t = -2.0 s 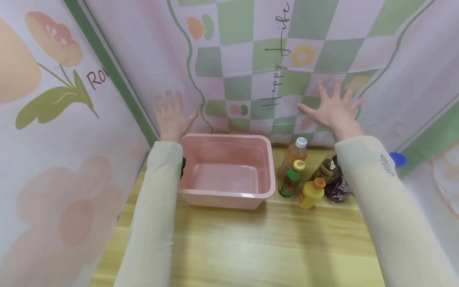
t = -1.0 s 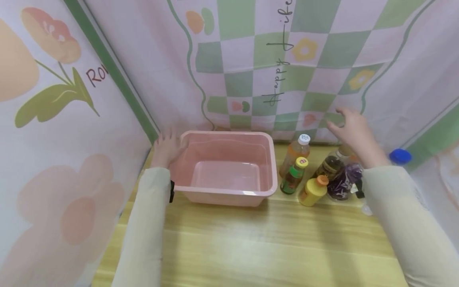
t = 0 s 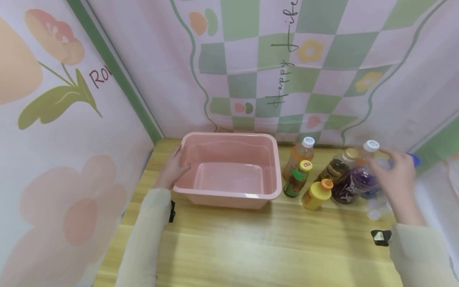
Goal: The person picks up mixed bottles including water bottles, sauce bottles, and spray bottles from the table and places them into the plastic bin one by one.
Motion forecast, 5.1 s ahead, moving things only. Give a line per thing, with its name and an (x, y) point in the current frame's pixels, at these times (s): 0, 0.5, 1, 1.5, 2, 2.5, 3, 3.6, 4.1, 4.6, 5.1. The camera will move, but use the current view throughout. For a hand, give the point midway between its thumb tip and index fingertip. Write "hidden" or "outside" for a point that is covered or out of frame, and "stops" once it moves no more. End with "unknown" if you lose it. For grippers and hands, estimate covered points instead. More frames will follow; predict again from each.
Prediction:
purple drink bottle: (354, 184) (355, 184) (354, 183) (357, 182) (370, 174) (379, 157) (333, 139) (265, 137) (236, 146) (224, 154) (215, 158)
right hand: (383, 153) (385, 160) (386, 160) (396, 157) (420, 142) (437, 113) (376, 91) (284, 98) (248, 115) (234, 127) (225, 133)

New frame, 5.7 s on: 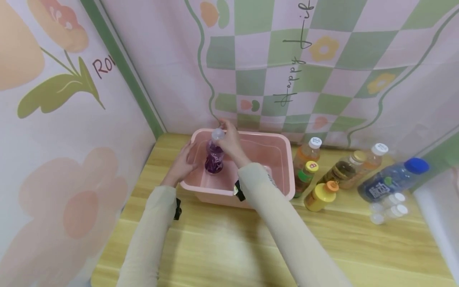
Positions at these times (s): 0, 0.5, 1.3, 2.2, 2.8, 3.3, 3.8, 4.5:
right hand: (227, 131) (221, 131) (230, 127) (287, 108) (348, 117) (407, 124) unknown

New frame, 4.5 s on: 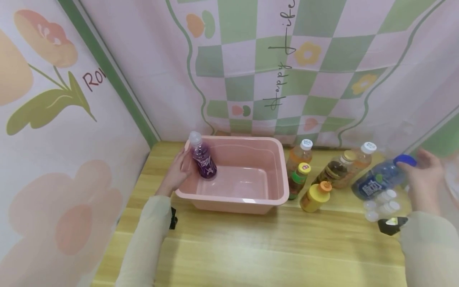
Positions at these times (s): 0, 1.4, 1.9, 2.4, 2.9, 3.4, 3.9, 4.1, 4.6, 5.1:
blue drink bottle with blue cap: (380, 179) (382, 180) (389, 177) (397, 172) (409, 165) (402, 159) (392, 148) (386, 142) (346, 136) (303, 135)
right hand: (417, 156) (417, 159) (426, 157) (441, 148) (456, 137) unknown

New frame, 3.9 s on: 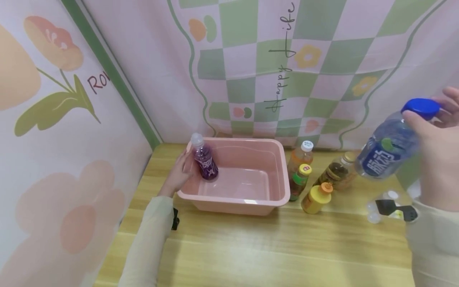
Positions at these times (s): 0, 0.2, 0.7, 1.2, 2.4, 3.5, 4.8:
blue drink bottle with blue cap: (386, 146) (381, 141) (344, 135) (301, 135) (238, 159) (231, 166) (228, 167)

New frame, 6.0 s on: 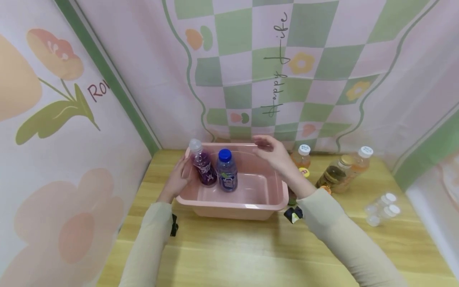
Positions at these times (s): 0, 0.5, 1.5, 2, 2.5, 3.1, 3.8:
right hand: (263, 144) (306, 137) (399, 148) (408, 168) unknown

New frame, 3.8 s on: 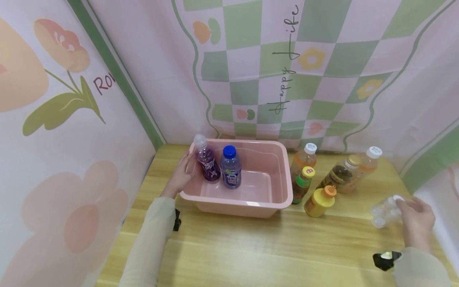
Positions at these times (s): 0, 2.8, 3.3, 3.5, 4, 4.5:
small clear bottle with white cap: (387, 206) hidden hidden hidden (369, 150) (331, 146)

